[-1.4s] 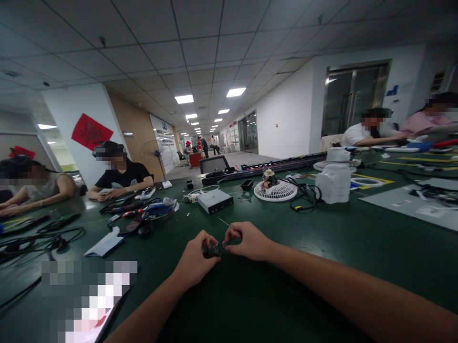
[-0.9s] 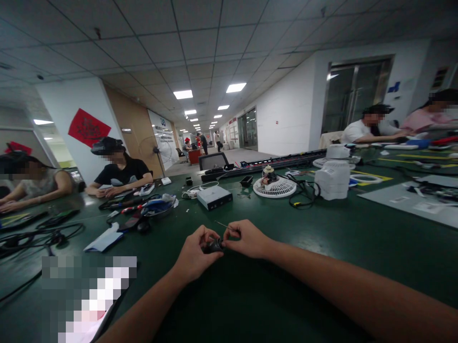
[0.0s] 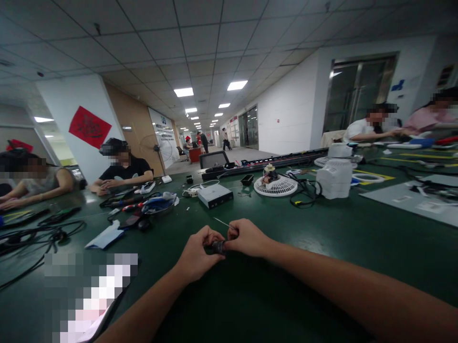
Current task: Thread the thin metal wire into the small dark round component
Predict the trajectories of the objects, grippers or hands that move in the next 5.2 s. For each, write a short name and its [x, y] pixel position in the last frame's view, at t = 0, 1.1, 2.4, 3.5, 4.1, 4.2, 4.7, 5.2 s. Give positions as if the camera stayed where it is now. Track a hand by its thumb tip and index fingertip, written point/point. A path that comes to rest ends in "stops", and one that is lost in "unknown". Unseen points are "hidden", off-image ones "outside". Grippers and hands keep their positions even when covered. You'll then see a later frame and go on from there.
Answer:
small dark cylindrical component: [214, 247] [212, 244] [213, 243] [222, 249] [210, 237] [210, 238] [212, 243] [214, 243]
thin metal wire tool: [223, 223] [223, 239] [225, 231] [223, 229] [225, 229] [224, 233] stops
small round end cap: [220, 247] [218, 244] [220, 239] [228, 248] [216, 237] [216, 238] [218, 242] [219, 243]
left hand: [223, 257]/[214, 246] [217, 251]/[214, 239] [220, 250]/[209, 242] [229, 257]/[213, 248] [216, 243]/[203, 239] [215, 244]/[203, 239] [218, 249]/[208, 243] [218, 250]/[211, 245]
right hand: [225, 249]/[233, 241] [236, 235]/[225, 238] [224, 240]/[225, 234] [229, 253]/[232, 239] [232, 231]/[228, 230] [234, 235]/[229, 234] [233, 240]/[226, 240] [234, 238]/[228, 238]

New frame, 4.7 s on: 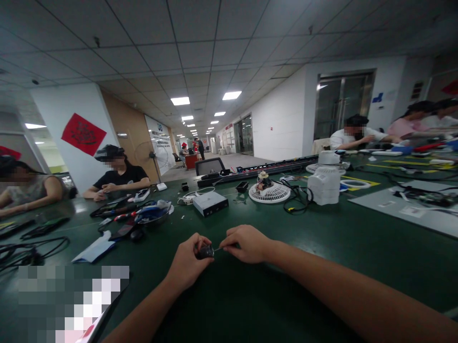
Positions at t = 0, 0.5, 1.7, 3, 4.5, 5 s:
thin metal wire tool: [218, 249] [219, 246] [220, 249] [216, 234] [220, 244] [226, 229]
small round end cap: [213, 252] [214, 252] [220, 264] [216, 249] [213, 249] [233, 248]
right hand: [228, 249]/[220, 249] [228, 247]/[223, 247] [227, 250]/[224, 251] [215, 250]/[217, 246] [228, 247]/[224, 248] [232, 232]/[234, 236]

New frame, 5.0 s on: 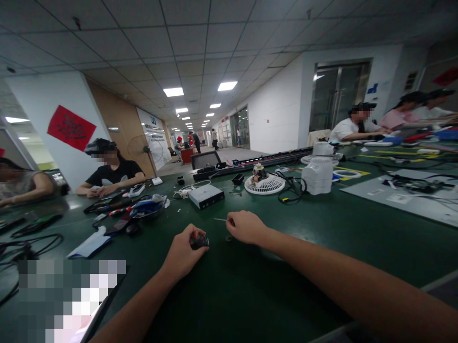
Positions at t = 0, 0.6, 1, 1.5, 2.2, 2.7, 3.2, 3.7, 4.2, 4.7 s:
thin metal wire tool: [221, 220] [225, 224] [228, 218] [223, 216] [213, 227] [213, 231] [217, 234] [215, 233] [215, 236] [215, 241]
small round end cap: [228, 238] [231, 234] [234, 230] [225, 230] [213, 242] [214, 244] [212, 242] [207, 237] [210, 241] [210, 243]
left hand: [207, 246]/[201, 241] [206, 246]/[201, 242] [207, 248]/[201, 242] [209, 249]/[202, 244] [214, 251]/[200, 247] [214, 254]/[199, 250] [213, 251]/[197, 254] [204, 245]/[192, 249] [206, 248]/[194, 252] [206, 250]/[193, 252]
right hand: [227, 223]/[229, 226] [233, 236]/[231, 233] [232, 228]/[232, 226] [224, 233]/[225, 227] [213, 247]/[218, 238] [215, 250]/[217, 241] [212, 244]/[214, 240] [224, 233]/[219, 234] [222, 236]/[218, 237] [225, 240]/[219, 241]

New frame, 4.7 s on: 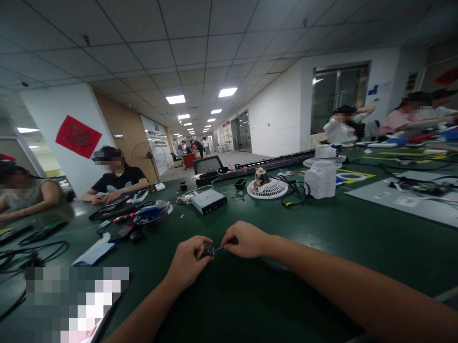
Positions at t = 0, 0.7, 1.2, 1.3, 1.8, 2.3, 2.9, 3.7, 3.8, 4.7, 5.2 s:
thin metal wire tool: [219, 248] [224, 224] [219, 220] [218, 224] [218, 228] [217, 239] [217, 239] [218, 239] [219, 241] [219, 247] [218, 247]
small round end cap: [213, 250] [227, 253] [217, 236] [214, 242] [216, 249] [216, 249] [216, 251] [213, 247] [213, 247] [214, 251] [213, 251]
left hand: [210, 257]/[197, 260] [204, 249]/[198, 251] [210, 247]/[204, 244] [213, 253]/[207, 244] [218, 259]/[206, 252] [219, 260]/[206, 252] [218, 261]/[207, 254] [211, 254]/[199, 252] [211, 254]/[199, 252] [211, 257]/[200, 254] [209, 257]/[199, 255]
right hand: [228, 246]/[223, 248] [223, 240]/[228, 241] [219, 239]/[218, 236] [217, 243]/[216, 240] [218, 253]/[220, 247] [219, 253]/[218, 248] [218, 252]/[220, 246] [229, 240]/[220, 241] [229, 240]/[222, 241] stops

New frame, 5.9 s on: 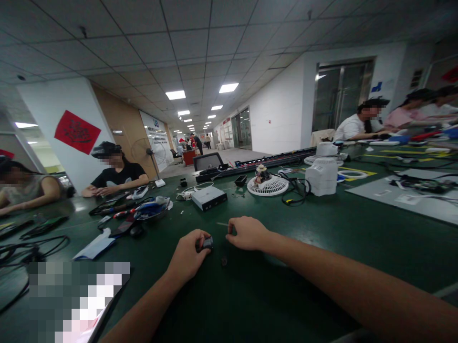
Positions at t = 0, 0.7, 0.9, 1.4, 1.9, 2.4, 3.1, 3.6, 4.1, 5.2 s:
thin metal wire tool: [224, 224] [219, 223] [216, 227] [217, 228] [218, 234] [218, 238] stops
small round end cap: [224, 261] [217, 236] [216, 241] [219, 245] [218, 244] [211, 240] [213, 243] [214, 245] [214, 242] [218, 244]
left hand: [207, 250]/[200, 249] [211, 250]/[204, 245] [215, 252]/[205, 246] [216, 256]/[206, 249] [215, 253]/[206, 249] [208, 247]/[201, 244] [208, 251]/[203, 248] stops
right hand: [227, 237]/[229, 233] [221, 237]/[219, 234] [218, 245]/[216, 241] [219, 245]/[220, 241] [218, 248]/[220, 238] [225, 238]/[222, 238] [226, 238]/[223, 239] [226, 238]/[223, 239] [224, 236]/[222, 237] [225, 240]/[222, 242]

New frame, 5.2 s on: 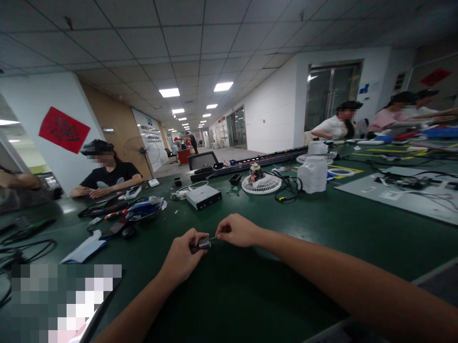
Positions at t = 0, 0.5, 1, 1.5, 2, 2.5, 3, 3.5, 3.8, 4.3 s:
thin metal wire tool: [214, 238] [213, 231] [214, 228] [214, 225] [214, 224] [212, 231] [212, 231] [212, 236] [214, 223] [214, 240]
small round end cap: [212, 242] [212, 251] [210, 236] [210, 239] [212, 244] [210, 243] [210, 245] [212, 246] [210, 241] [209, 243]
right hand: [220, 238]/[216, 240] [211, 252]/[216, 243] [214, 241]/[212, 237] [213, 242]/[212, 238] [213, 244]/[214, 238] [212, 242]/[215, 238] [211, 248]/[213, 242] [214, 246]/[215, 239] [220, 230]/[215, 229] [223, 240]/[215, 240]

